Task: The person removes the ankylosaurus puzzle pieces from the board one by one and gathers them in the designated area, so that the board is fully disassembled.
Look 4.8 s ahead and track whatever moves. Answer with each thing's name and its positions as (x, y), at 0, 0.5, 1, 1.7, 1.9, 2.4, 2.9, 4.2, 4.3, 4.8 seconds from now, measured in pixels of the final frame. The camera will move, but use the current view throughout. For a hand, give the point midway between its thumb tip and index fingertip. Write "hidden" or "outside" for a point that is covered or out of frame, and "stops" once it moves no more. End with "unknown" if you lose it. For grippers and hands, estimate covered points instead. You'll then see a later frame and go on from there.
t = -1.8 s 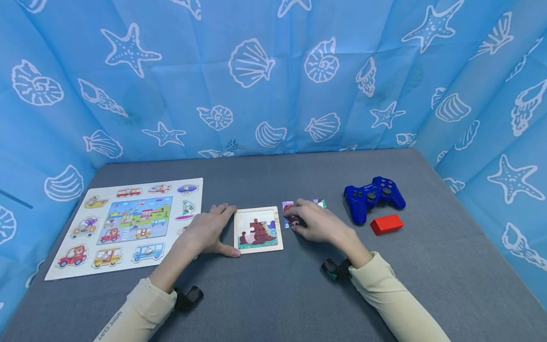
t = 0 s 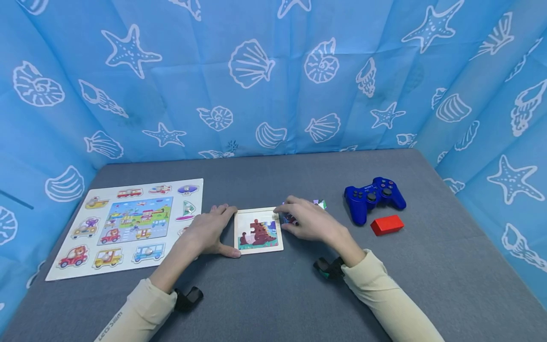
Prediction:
dark red dinosaur body jigsaw piece: (258, 229) (258, 229) (258, 229) (256, 229) (256, 229) (257, 228) (258, 227) (276, 224) (279, 223) (301, 219)
right hand: (283, 220) (264, 226) (259, 231) (258, 231) (258, 233) (257, 232) (257, 231) (278, 222) (282, 222) (305, 219)

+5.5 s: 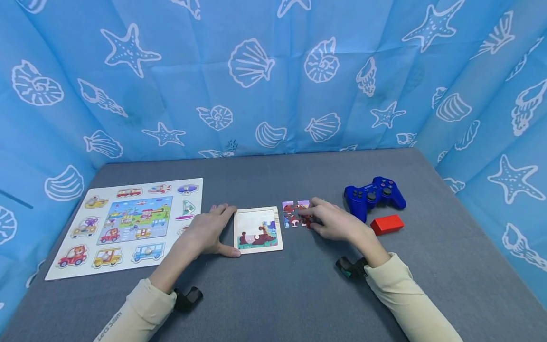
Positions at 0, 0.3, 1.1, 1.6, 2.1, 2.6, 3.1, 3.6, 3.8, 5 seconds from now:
blue and red dinosaur tail jigsaw piece: (270, 227) (270, 227) (270, 227) (270, 227) (270, 227) (269, 227) (270, 227) (270, 227) (271, 226) (318, 217)
right hand: (310, 220) (310, 220) (296, 222) (278, 226) (270, 231) (269, 231) (270, 230) (270, 229) (271, 228) (321, 219)

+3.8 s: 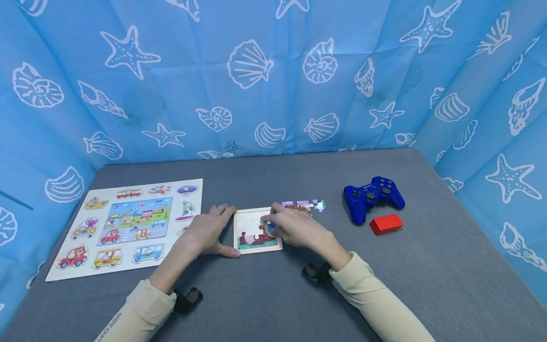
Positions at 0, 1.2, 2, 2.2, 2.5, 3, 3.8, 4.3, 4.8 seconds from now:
blue and red dinosaur tail jigsaw piece: (270, 226) (318, 217) stops
right hand: (271, 228) (320, 219) (325, 220) (324, 220) (323, 219) (302, 218) (251, 237) (248, 243) (249, 245)

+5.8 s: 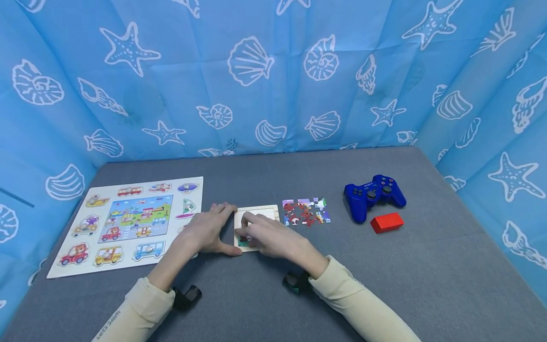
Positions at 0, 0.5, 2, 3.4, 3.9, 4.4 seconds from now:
green corner jigsaw piece with dinosaur front foot: (244, 239) (244, 239) (278, 234) (292, 237) (293, 235) (293, 233)
right hand: (248, 242) (247, 238) (282, 230) (294, 240) (296, 238) (285, 235)

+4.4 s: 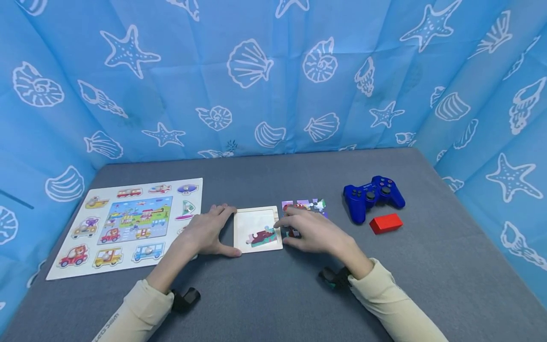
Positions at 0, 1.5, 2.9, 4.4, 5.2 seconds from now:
red and green dinosaur belly jigsaw piece: (257, 238) (258, 238) (288, 232) (312, 234) (312, 234)
right hand: (284, 236) (257, 244) (282, 236) (310, 238) (310, 241)

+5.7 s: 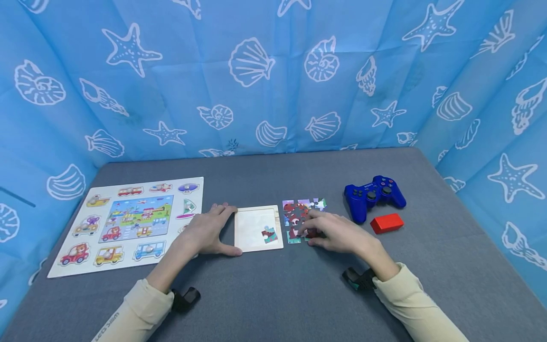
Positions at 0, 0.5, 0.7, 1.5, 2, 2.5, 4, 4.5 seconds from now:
teal corner jigsaw piece with red patch: (269, 235) (269, 235) (269, 235) (267, 236) (267, 237) (288, 229) (329, 232) (327, 233)
right hand: (309, 240) (294, 238) (285, 237) (269, 239) (269, 239) (291, 233) (331, 235) (329, 236)

